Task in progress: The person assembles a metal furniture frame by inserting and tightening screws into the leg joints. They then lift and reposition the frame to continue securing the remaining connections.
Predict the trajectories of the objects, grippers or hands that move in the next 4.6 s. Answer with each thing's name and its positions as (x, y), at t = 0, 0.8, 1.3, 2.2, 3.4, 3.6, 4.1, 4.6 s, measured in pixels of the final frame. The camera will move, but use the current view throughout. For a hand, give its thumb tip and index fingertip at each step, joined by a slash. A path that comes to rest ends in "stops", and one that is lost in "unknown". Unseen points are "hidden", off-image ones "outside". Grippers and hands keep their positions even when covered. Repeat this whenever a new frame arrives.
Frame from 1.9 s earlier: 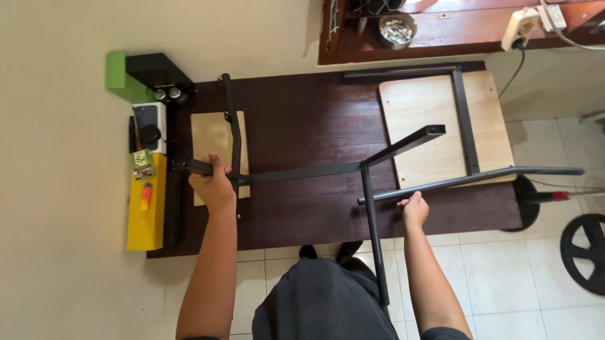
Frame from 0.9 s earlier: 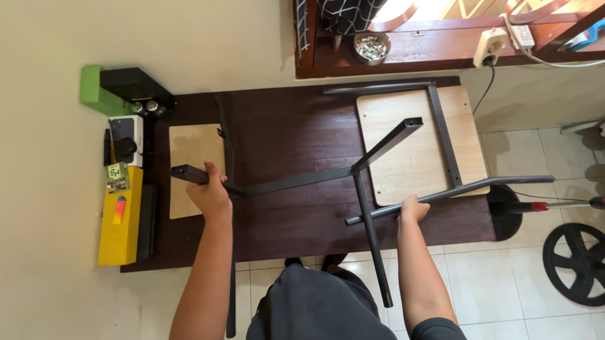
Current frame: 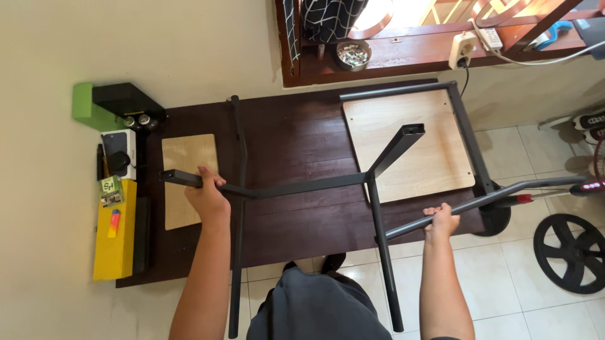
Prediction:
black metal chair side frame with two protruding crossbars: (308, 186) (308, 181) (303, 176) (300, 178) (298, 164) stops
black metal h-shaped chair side frame: (471, 140) (503, 128) (491, 99) (438, 81) (374, 91) (355, 95) (402, 151) outside
left hand: (201, 165)/(213, 182) (225, 157)/(232, 168) (223, 157)/(231, 168) (231, 161)/(235, 168) (158, 214)/(198, 184) (145, 261)/(212, 206) outside outside
right hand: (445, 199)/(445, 206) (472, 217)/(474, 221) (464, 204)/(467, 209) (444, 205)/(447, 205) (422, 210)/(426, 209) (419, 212)/(421, 210) (425, 215)/(418, 218) outside

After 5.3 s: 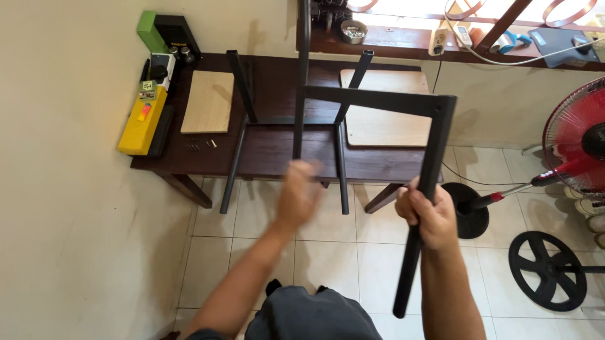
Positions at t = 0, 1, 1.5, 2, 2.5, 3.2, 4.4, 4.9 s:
black metal h-shaped chair side frame: (373, 100) (314, 38) (294, 14) (293, 23) (294, 20) (302, 27) (298, 28) (304, 27)
left hand: (323, 183)/(318, 164) (218, 90)/(224, 79) (208, 49)/(221, 54) (212, 43)/(220, 58) (213, 32)/(226, 39) (221, 31)/(233, 36) (222, 36)/(231, 49) (232, 36)/(231, 29)
right hand: (414, 191)/(409, 193) (398, 91)/(387, 89) (375, 52)/(370, 38) (372, 62)/(369, 49) (378, 60)/(374, 50) (394, 65)/(386, 58) (354, 59)/(390, 33) (376, 37)/(380, 35)

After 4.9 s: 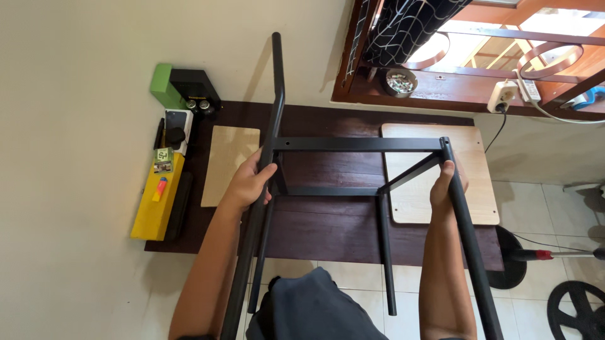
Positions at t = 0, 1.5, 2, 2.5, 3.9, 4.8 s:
left hand: (275, 164)/(270, 144) (268, 167)/(268, 157) (267, 163)/(267, 161) (261, 169)/(266, 165) (262, 162)/(267, 164) (255, 159)/(257, 156)
right hand: (450, 162)/(447, 147) (447, 167)/(439, 161) (445, 169)/(437, 163) (442, 170)/(435, 163) (425, 169)/(443, 163) (235, 210)/(235, 204)

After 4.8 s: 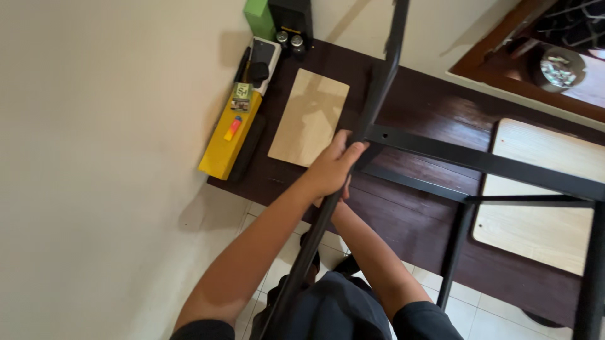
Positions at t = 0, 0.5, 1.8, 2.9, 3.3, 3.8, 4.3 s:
black metal h-shaped chair side frame: (482, 162) (481, 158) (502, 169) (496, 170) stops
left hand: (359, 143)/(357, 137) (364, 143)/(365, 142) (372, 148)/(371, 152) stops
right hand: (301, 176)/(301, 170) (315, 176)/(309, 173) (404, 137)/(407, 130) (398, 144)/(399, 136) (397, 144)/(397, 136) (389, 146)/(400, 134) (399, 145)/(395, 131)

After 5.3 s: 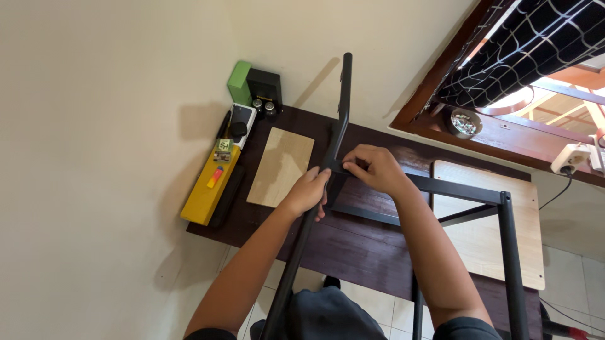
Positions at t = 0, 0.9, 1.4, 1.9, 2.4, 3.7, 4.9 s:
small metal hex key: hidden hidden hidden (376, 150) (360, 153) (344, 156) (348, 156)
left hand: (327, 170)/(328, 180) (336, 160)/(338, 171) stops
right hand: (346, 166)/(347, 161) (346, 167)/(345, 163) (346, 165)/(346, 161) (378, 155)/(371, 144) (365, 146)/(360, 144) (349, 156)/(348, 150) (349, 152)/(356, 152)

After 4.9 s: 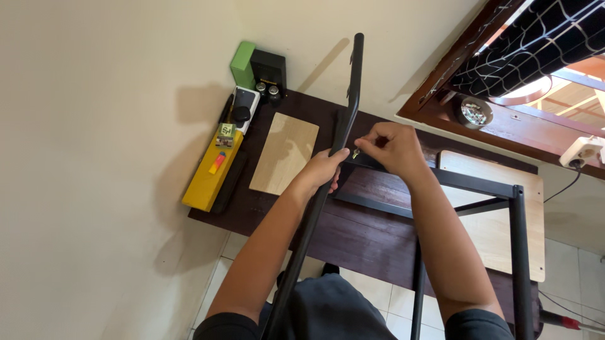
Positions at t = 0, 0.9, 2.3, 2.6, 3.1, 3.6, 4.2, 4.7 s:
right hand: (359, 143)/(366, 143) (352, 143)/(359, 145) (357, 152)/(362, 148) (353, 138)/(353, 135) (359, 145)/(360, 138) (358, 151)/(357, 145) stops

